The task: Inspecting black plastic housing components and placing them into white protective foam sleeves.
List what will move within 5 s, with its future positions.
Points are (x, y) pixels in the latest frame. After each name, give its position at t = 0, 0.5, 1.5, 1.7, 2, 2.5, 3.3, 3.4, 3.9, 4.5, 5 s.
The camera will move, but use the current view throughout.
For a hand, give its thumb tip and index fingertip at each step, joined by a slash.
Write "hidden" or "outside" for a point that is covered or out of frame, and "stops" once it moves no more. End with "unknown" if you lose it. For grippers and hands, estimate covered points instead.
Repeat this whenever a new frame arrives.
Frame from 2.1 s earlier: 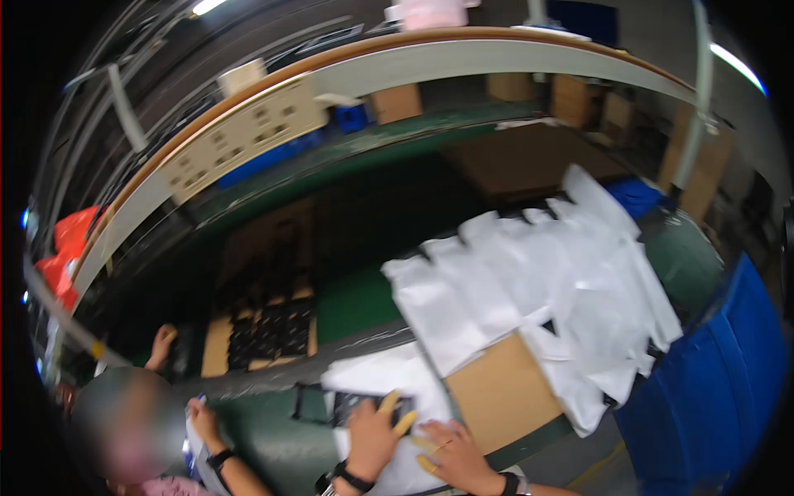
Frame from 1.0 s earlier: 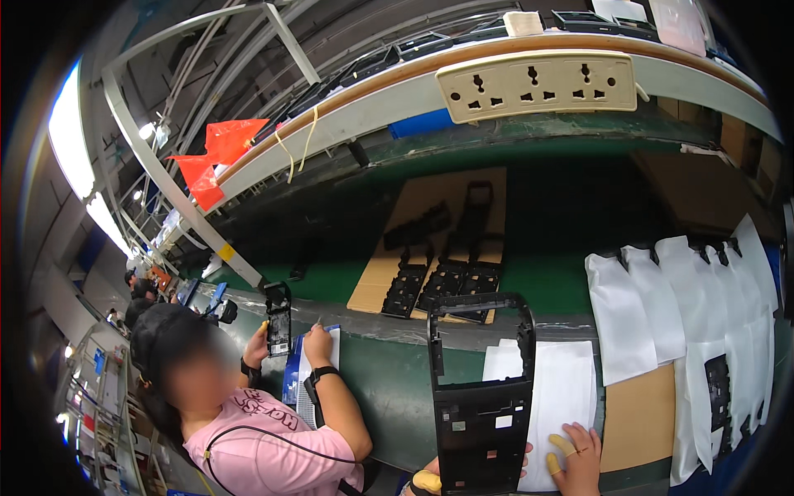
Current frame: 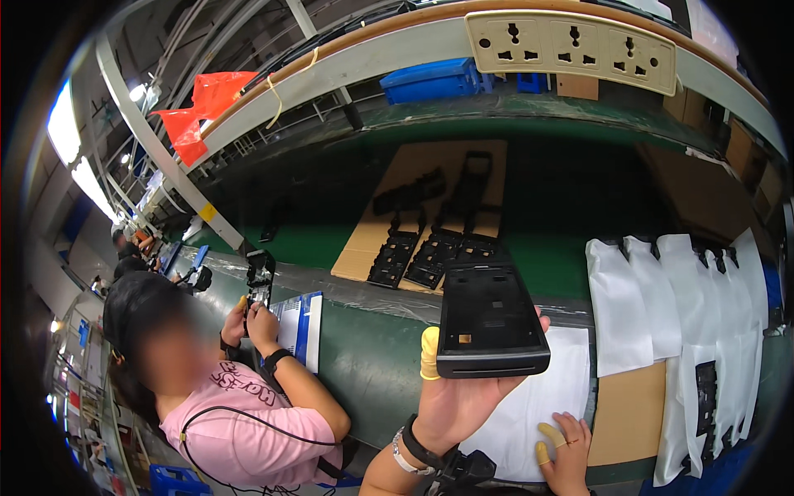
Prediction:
black plastic housing: (489, 316) (465, 242) (472, 257) stops
black plastic housing: hidden hidden hidden hidden hidden (624, 347) (536, 409) (538, 406) (532, 397) (524, 379) (532, 375)
white foam sleeve: (618, 308) (618, 308) (618, 308) (618, 308) (610, 291) (586, 323) (497, 356) stops
left hand: (431, 326)/(508, 295) (454, 314)/(445, 269) (501, 275)/(501, 250) (611, 361)/(623, 326) (600, 360)/(618, 327) (560, 405)/(569, 382) (481, 456)/(476, 459) (481, 454)/(476, 433) (490, 456)/(477, 438) (486, 417)/(486, 398) (488, 429)/(493, 412)

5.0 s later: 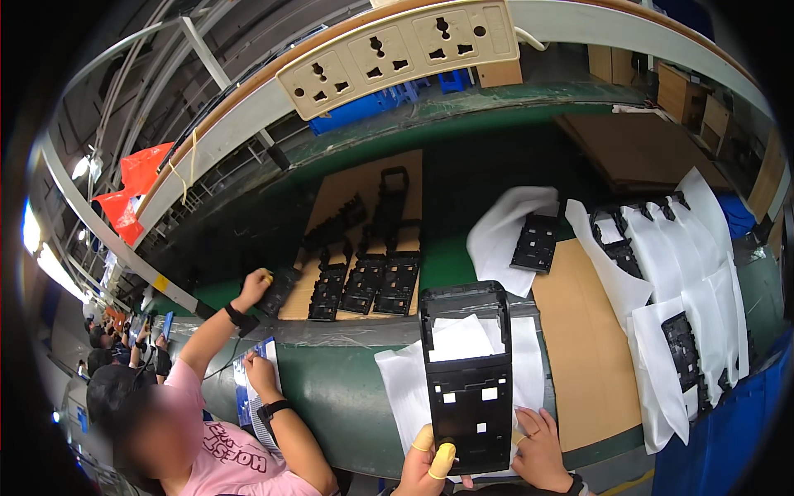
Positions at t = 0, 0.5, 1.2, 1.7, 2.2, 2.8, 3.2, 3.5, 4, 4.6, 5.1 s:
black plastic housing: (468, 382) (480, 402) (476, 399) (476, 399) (469, 408) (424, 411) (503, 411) (478, 392) (466, 400) (462, 351) (366, 421)
black plastic housing: (536, 241) (536, 241) (566, 263) (597, 319) stops
white foam sleeve: (500, 239) (500, 239) (519, 265) (554, 326) stops
left hand: (442, 439)/(445, 422) (446, 408)/(436, 381) (554, 318)/(560, 307) (574, 421)/(576, 374) (462, 430)/(441, 407) (421, 433)/(423, 430) (482, 435)/(488, 412) (470, 421)/(475, 408) (446, 460)/(450, 428) (409, 350)/(441, 339) (379, 447)/(405, 434)
right hand: (518, 453)/(504, 433) (516, 454)/(498, 430) (513, 452)/(497, 427) (512, 454)/(504, 430) (514, 452)/(504, 422) (516, 444)/(514, 427) (532, 422)/(543, 395) (519, 435)/(533, 400) (523, 437)/(522, 412) (521, 431)/(522, 409) (519, 434)/(517, 407)

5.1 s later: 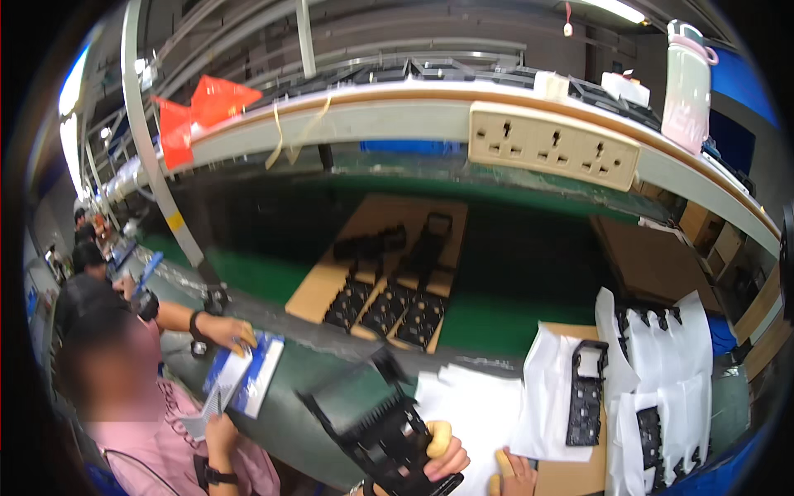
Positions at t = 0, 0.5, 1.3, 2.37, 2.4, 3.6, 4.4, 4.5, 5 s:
black plastic housing: (382, 434) (400, 364) (425, 311) stops
black plastic housing: (586, 394) (586, 394) (586, 394) (568, 379) (572, 378) (449, 420) (444, 412) (443, 409) (430, 392)
white foam sleeve: (553, 394) (553, 394) (553, 394) (565, 410) (564, 414) (486, 428) stops
left hand: (416, 458)/(436, 451) (380, 367)/(400, 368) (482, 352)/(479, 330) (547, 392)/(554, 361) (552, 391)/(562, 358) (452, 477)/(439, 437) (404, 481)/(460, 433) (404, 483)/(462, 433) (363, 396)/(437, 371)

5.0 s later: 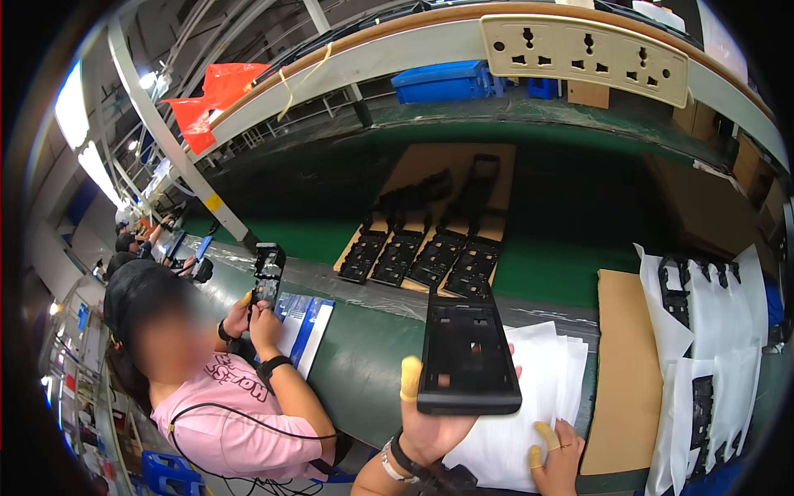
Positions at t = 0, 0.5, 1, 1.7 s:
black plastic housing: (468, 353) (495, 336) (511, 319) (554, 245)
left hand: (396, 359)/(480, 329) (511, 398)/(500, 349) (504, 394)/(499, 377) (545, 292)/(538, 279)

